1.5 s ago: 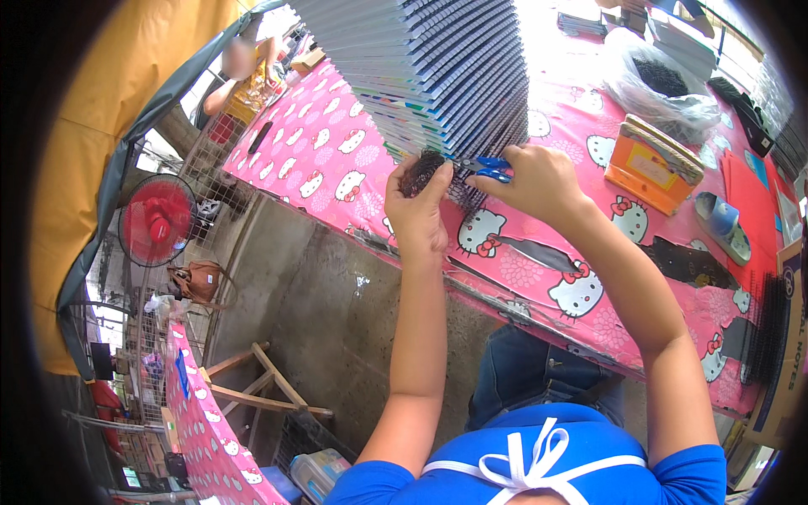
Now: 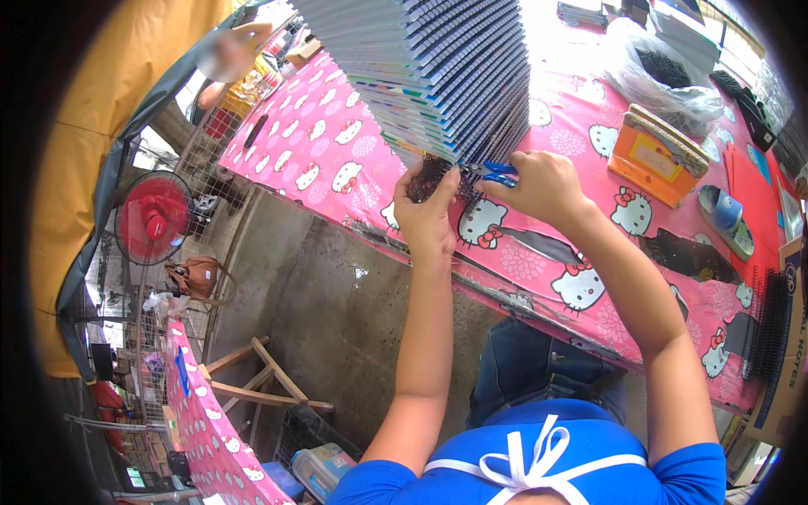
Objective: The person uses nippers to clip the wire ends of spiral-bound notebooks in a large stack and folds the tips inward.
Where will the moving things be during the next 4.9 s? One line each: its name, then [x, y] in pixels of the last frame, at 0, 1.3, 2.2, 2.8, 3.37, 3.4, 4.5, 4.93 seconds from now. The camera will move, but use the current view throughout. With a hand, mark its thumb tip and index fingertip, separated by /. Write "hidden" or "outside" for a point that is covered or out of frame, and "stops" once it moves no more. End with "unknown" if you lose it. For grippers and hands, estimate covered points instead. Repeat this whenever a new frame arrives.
blue-handled nippers: [490, 173] [496, 184] [504, 190] [494, 195] stops
bunch of black wire clippings: [429, 178] [440, 194] [440, 200] [442, 202] [442, 202] [441, 202] [445, 205] [449, 202]
left hand: [450, 170]/[421, 166] [459, 184]/[434, 180] [457, 193]/[433, 190] [462, 194]/[437, 191] [465, 199]/[435, 193] [464, 199]/[435, 193] [467, 206]/[436, 192] [472, 209]/[440, 192]
right hand: [484, 191]/[523, 177] [494, 198]/[526, 178] [497, 201]/[526, 183] [493, 209]/[523, 192] [496, 220]/[524, 205] [497, 220]/[525, 205] [499, 221]/[529, 205] [499, 219]/[524, 189]

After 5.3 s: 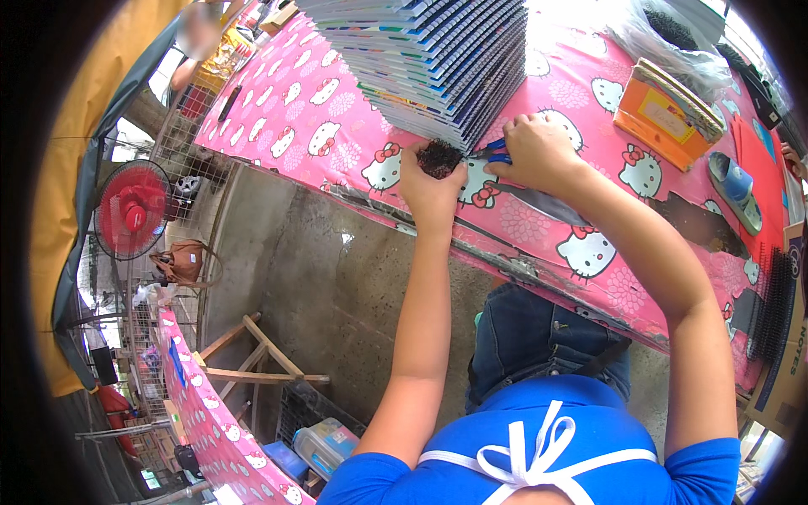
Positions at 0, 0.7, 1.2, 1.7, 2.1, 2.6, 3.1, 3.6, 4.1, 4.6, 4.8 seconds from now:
blue-handled nippers: [491, 151] [528, 158] [611, 142] [526, 133] [514, 159] [532, 149] [614, 144] [612, 142] [606, 139] [599, 145] [620, 130]
bunch of black wire clippings: [438, 158] [437, 163] [462, 177] [476, 175] [483, 186] [509, 190] [526, 176] [523, 142] [611, 24] hidden hidden
left hand: [467, 165]/[427, 146] [465, 170]/[428, 151] [490, 181]/[462, 163] [498, 184]/[462, 159] [516, 194]/[471, 156] [541, 208]/[509, 151] [538, 172]/[533, 157] [524, 106]/[524, 110] outside/[614, 8] [660, 6]/outside [673, 45]/[656, 30]
right hand: [493, 172]/[520, 142] [522, 168]/[553, 172] [622, 118]/[589, 153] [524, 103]/[502, 144] [494, 124]/[498, 167] [525, 111]/[514, 157] [622, 115]/[587, 151] [623, 116]/[590, 144] [618, 114]/[584, 140] [610, 117]/[578, 146] [633, 108]/[595, 131]

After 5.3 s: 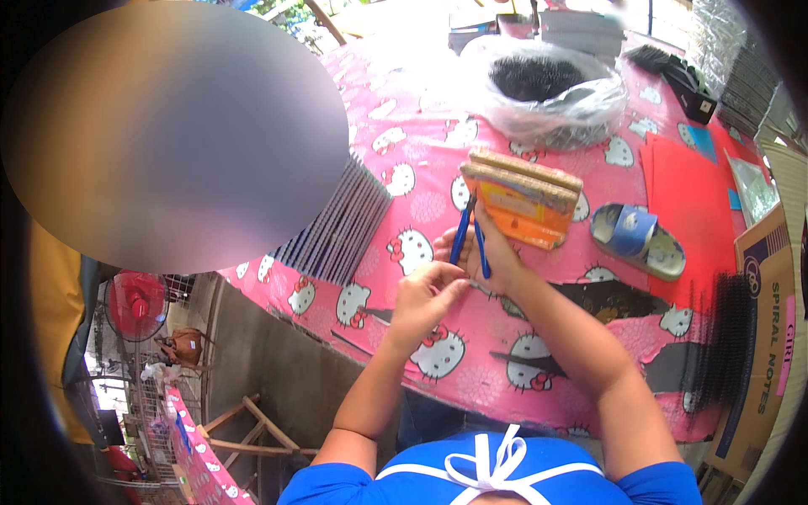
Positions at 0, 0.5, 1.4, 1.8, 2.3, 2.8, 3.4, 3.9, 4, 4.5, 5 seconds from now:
blue-handled nippers: [470, 231] [473, 237] [155, 121] [172, 131] [165, 130] [178, 139] [181, 151] [179, 155] [188, 147] [197, 160] [214, 163]
left hand: [469, 276]/[461, 266] [530, 68]/[492, 47] [181, 40]/[186, 66] [182, 36]/[187, 68] [180, 43]/[189, 70] [191, 41]/[197, 70] [192, 52]/[204, 66] [193, 49]/[205, 61] stops
right hand: [487, 200]/[449, 237] [487, 204]/[449, 241] [153, 149]/[159, 92] [152, 120]/[176, 122] [162, 144]/[190, 124] [173, 160]/[186, 117] [174, 168]/[192, 134] [182, 173]/[182, 128] [183, 164]/[201, 127] [194, 182]/[203, 133] [213, 188]/[221, 140]

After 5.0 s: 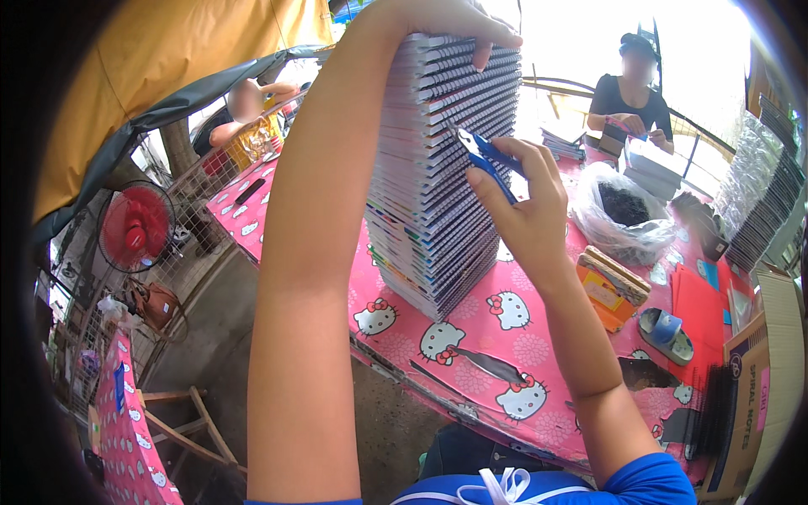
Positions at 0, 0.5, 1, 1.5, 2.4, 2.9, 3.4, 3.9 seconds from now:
blue-handled nippers: [484, 155] [478, 158] [468, 174] [469, 189] [470, 193] [472, 199] [469, 213] [454, 217]
left hand: [512, 51]/[485, 57] [510, 54]/[485, 59] [507, 53]/[486, 57] [505, 50]/[486, 53] [501, 38]/[486, 41] [497, 39]/[485, 40] stops
right hand: [471, 174]/[498, 143] [477, 172]/[487, 161] [486, 164]/[477, 172] [488, 171]/[469, 190] [464, 206]/[484, 183] [462, 219]/[490, 187] [484, 194]/[464, 216] [463, 213]/[458, 218]

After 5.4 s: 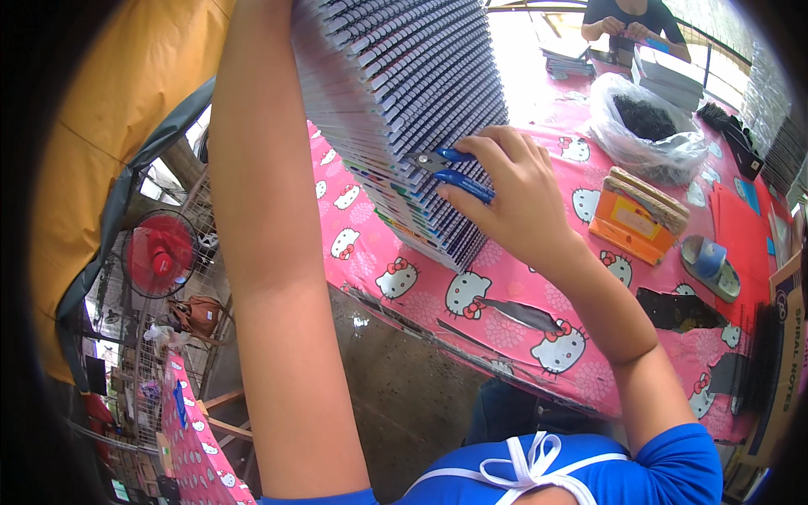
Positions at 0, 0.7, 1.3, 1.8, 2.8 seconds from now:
blue-handled nippers: [452, 170] [458, 176] [453, 192] [459, 196] [462, 195]
left hand: outside outside outside outside [373, 223]/[393, 208]
right hand: [449, 185]/[468, 149] [451, 198]/[463, 165] [457, 181]/[461, 185] [454, 185]/[464, 195] [459, 203]/[473, 176]

